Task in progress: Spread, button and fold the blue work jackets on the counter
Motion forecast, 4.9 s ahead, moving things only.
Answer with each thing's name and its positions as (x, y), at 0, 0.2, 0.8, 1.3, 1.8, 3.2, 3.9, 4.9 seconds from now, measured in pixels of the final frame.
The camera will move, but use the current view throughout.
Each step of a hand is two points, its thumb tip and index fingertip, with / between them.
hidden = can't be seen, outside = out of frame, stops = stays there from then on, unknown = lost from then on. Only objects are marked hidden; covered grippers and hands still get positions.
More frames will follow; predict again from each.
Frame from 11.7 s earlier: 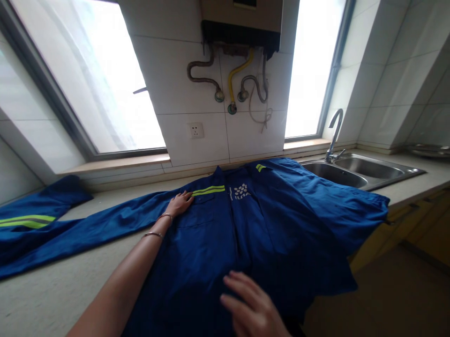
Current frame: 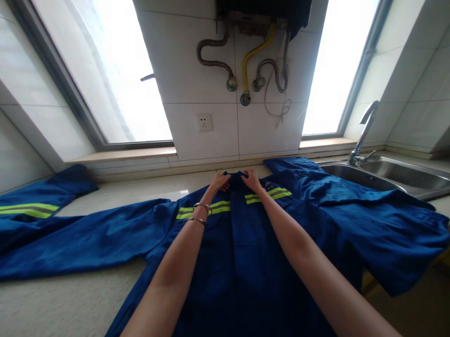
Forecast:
right hand: (242, 177)/(242, 172) (240, 179)/(236, 177) (232, 187)/(232, 184) (242, 175)/(241, 176) (236, 185)/(232, 182) (256, 174)/(255, 171) (234, 191)/(236, 185) (246, 173)/(244, 174)

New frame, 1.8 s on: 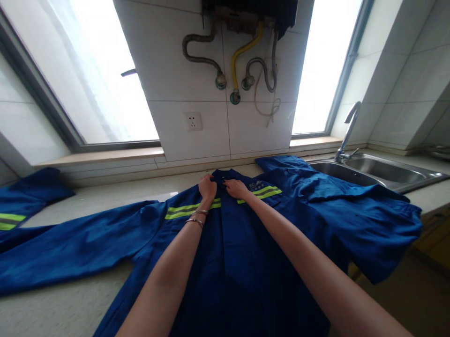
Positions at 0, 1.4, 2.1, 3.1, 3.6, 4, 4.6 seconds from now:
left hand: (213, 183)/(216, 178) (220, 184)/(220, 180) (210, 178)/(209, 174) (225, 189)/(223, 185) (210, 180)/(216, 178) (202, 183)/(201, 185) unknown
right hand: (228, 185)/(224, 182) (248, 173)/(247, 170) (225, 190)/(227, 185) (237, 172)/(236, 174) (221, 180)/(222, 179) (214, 189)/(216, 183) (237, 170)/(234, 167)

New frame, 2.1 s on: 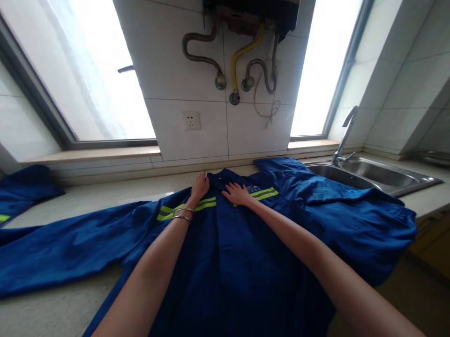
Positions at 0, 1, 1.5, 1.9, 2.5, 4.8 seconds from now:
left hand: (208, 179)/(207, 175) (223, 190)/(220, 186) (208, 182)/(213, 179) (200, 184)/(198, 186) unknown
right hand: (223, 192)/(225, 186) (235, 173)/(234, 175) (219, 181)/(219, 181) (211, 190)/(214, 184) (235, 171)/(233, 169) (203, 196)/(208, 187)

